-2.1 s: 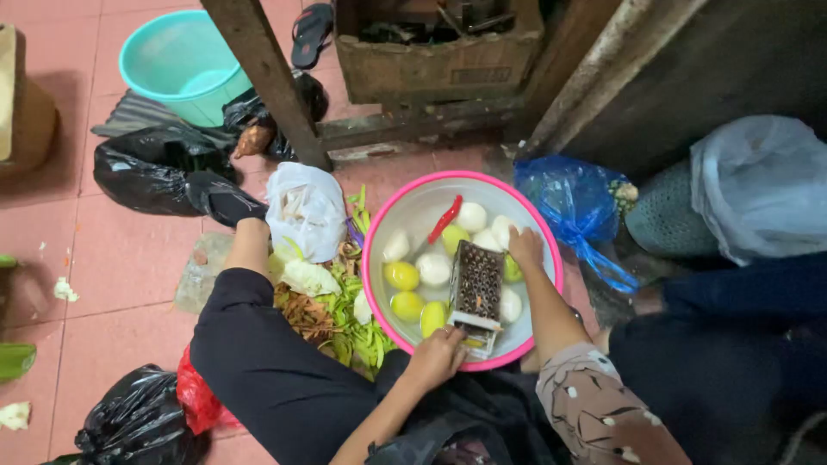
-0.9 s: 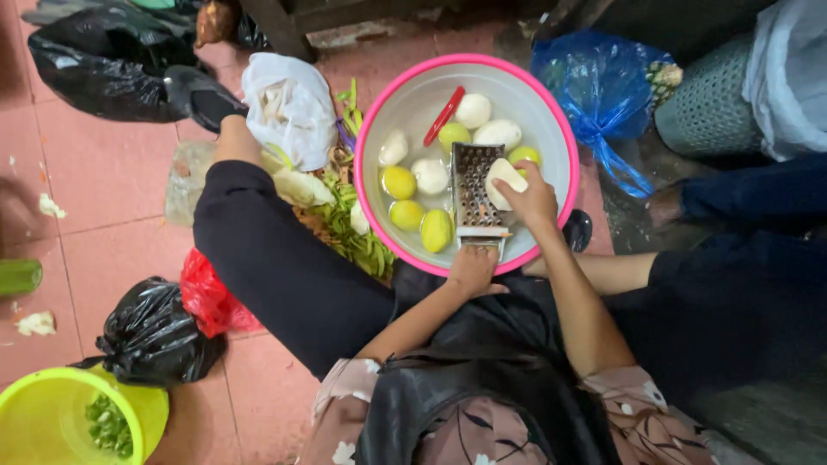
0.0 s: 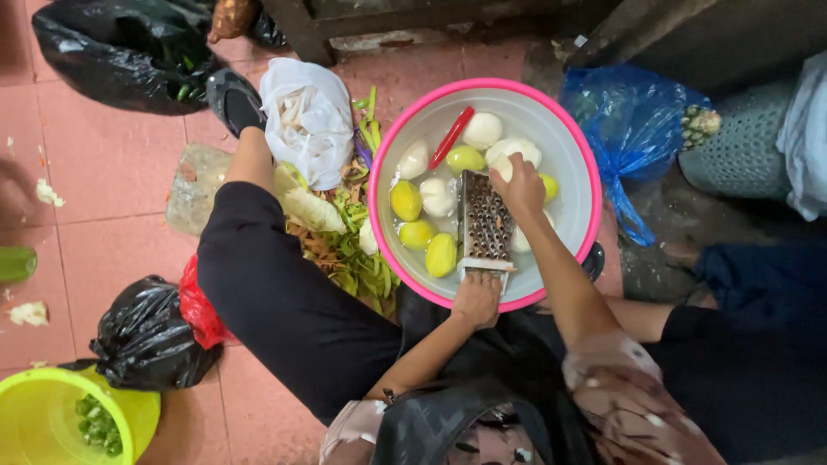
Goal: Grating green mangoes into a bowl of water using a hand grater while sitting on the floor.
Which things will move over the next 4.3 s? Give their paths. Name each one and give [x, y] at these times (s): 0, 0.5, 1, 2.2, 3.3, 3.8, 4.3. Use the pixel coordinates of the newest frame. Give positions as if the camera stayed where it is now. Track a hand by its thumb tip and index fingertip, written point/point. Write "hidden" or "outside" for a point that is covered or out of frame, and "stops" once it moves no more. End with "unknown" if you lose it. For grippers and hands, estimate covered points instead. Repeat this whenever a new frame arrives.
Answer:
peeled white fruit piece: [507, 171] [490, 167] [496, 188] [495, 218] [490, 221] [488, 200] [489, 168]
right hand: [490, 172]/[510, 161] [476, 172]/[494, 156] [480, 193]/[498, 177] [498, 236]/[503, 217] [489, 239]/[497, 221] [489, 212]/[494, 190] [486, 180]/[494, 159]

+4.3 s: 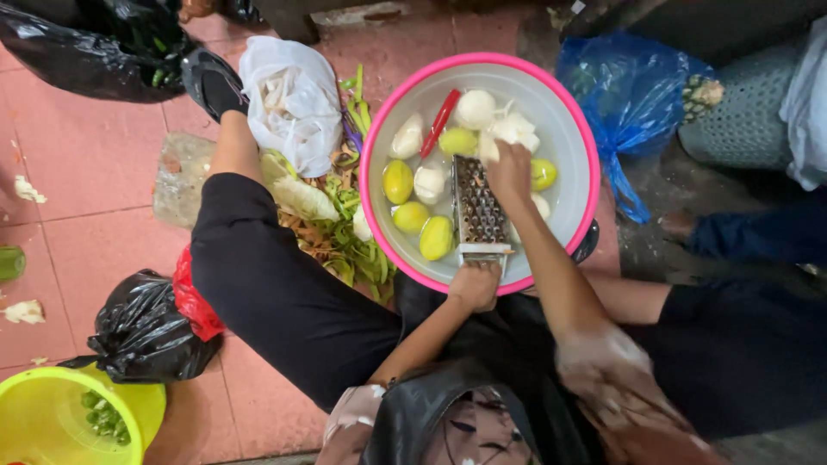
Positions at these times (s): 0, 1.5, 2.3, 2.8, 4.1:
peeled white fruit piece: [491, 150] [483, 203] [485, 154] [473, 207] [484, 151]
right hand: [488, 164]/[496, 141] [481, 212]/[486, 196] [481, 162]/[489, 147] [479, 223]/[480, 199] [481, 164]/[488, 145]

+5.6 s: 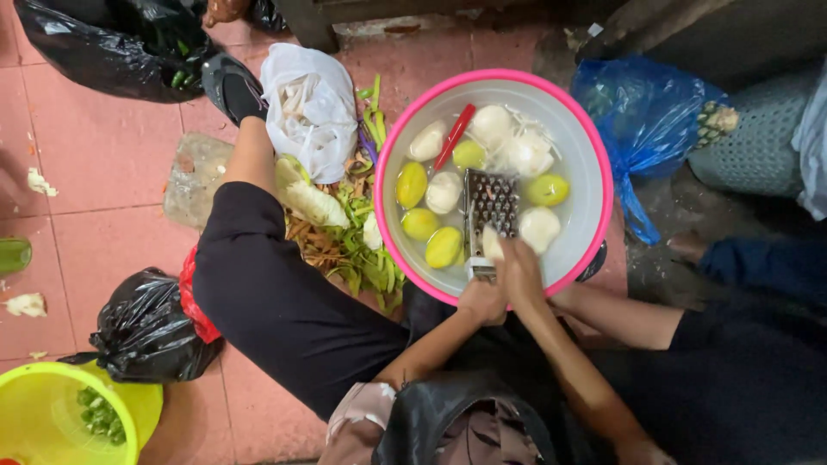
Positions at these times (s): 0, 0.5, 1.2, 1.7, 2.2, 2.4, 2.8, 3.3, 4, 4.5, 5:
peeled white fruit piece: [494, 243] [487, 253] [502, 243] [494, 248] [498, 189] [500, 246] [498, 236] [494, 242] [490, 243] [492, 256] [484, 231]
right hand: [500, 248]/[498, 251] [490, 272]/[492, 248] [500, 260]/[505, 237] [494, 264]/[497, 243] [492, 195]/[502, 176] [495, 262]/[503, 238] [491, 245]/[496, 225] [497, 252]/[495, 234] [496, 260]/[495, 238] [500, 272]/[498, 254] [592, 196]/[585, 190]

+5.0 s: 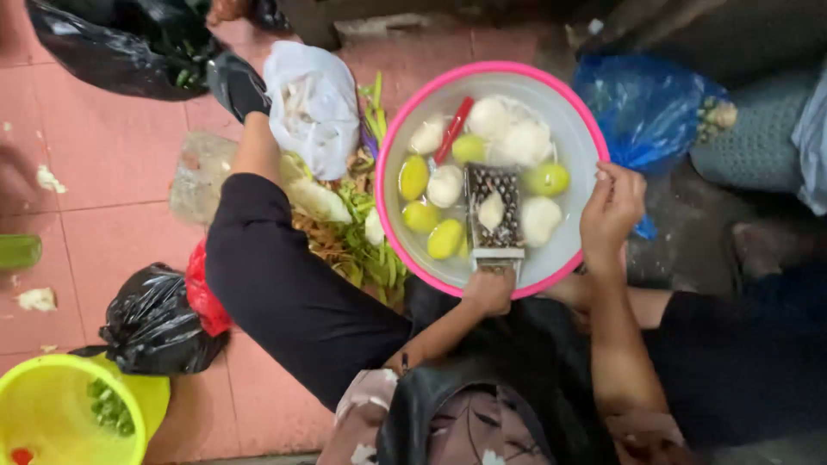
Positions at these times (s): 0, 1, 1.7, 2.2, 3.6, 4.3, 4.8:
peeled white fruit piece: [491, 211] [529, 189] [517, 211] [499, 166] [500, 189] [499, 225] [498, 208]
right hand: [600, 172]/[593, 166] [538, 194]/[540, 174] [513, 222]/[510, 203] [503, 176]/[500, 164] [508, 199]/[505, 183] [502, 245]/[498, 227] [503, 222]/[498, 203]

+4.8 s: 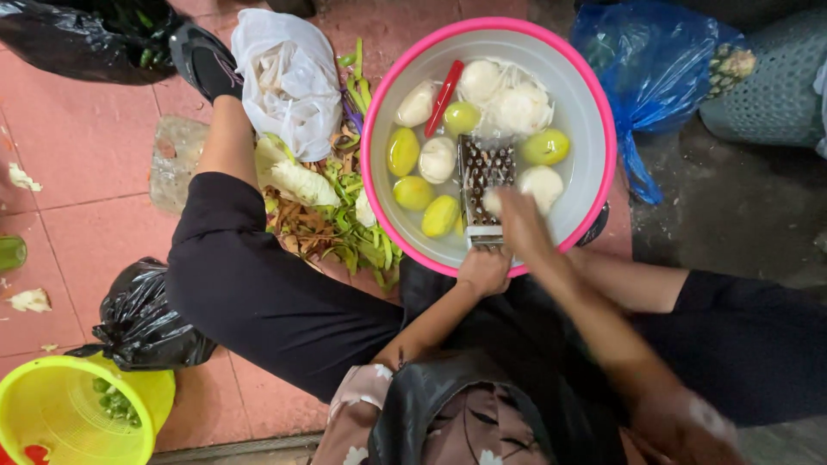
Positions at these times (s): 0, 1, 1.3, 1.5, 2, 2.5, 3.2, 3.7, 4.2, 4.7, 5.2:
peeled white fruit piece: [494, 201] [494, 151] [482, 202] [477, 194] [482, 216] [490, 202] [478, 201] [488, 231] [482, 165] [481, 151] [509, 164]
right hand: [500, 213]/[495, 194] [498, 150]/[496, 142] [493, 201]/[486, 201] [484, 196]/[475, 187] [490, 226]/[481, 211] [494, 188]/[493, 211] [489, 177]/[484, 192] [497, 237]/[488, 226] [489, 165]/[483, 154] [485, 154]/[477, 141] [518, 163]/[514, 151]

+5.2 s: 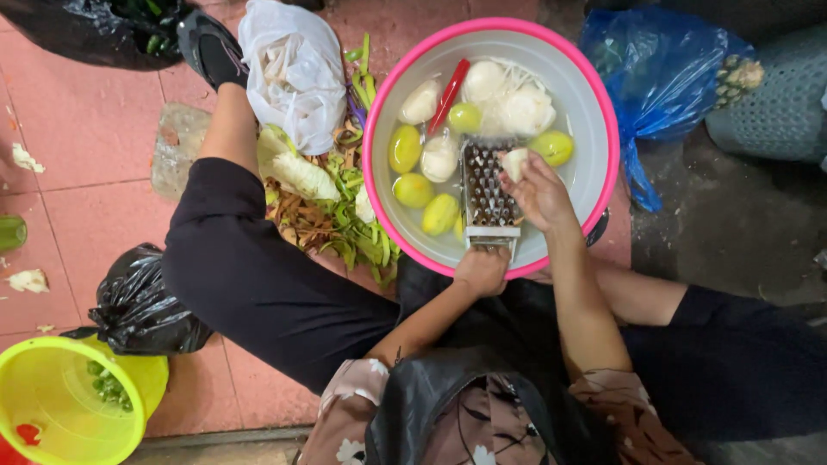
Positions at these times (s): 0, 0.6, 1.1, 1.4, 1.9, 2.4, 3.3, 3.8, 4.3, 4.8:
peeled white fruit piece: [516, 163] [496, 203] [483, 206] [488, 170] [489, 165] [481, 168] [479, 134] stops
red-handled knife: [446, 102] [446, 102] [446, 102] [446, 102] [446, 102] [446, 102] [446, 102] [452, 137] outside hidden
left hand: [502, 277]/[497, 259] [500, 276]/[497, 258] [503, 277]/[496, 265] [505, 278]/[500, 260] [501, 278]/[497, 260] [502, 276]/[497, 261] [502, 278]/[498, 262] [504, 266]/[499, 266] [503, 264]/[497, 261] [503, 254]/[499, 251]
right hand: [525, 163]/[521, 150] [508, 210]/[500, 189] [496, 216]/[487, 204] [498, 172]/[493, 160] [502, 164]/[497, 159] [496, 165]/[490, 154] [489, 147]/[487, 127] [494, 103]/[503, 111] outside outside

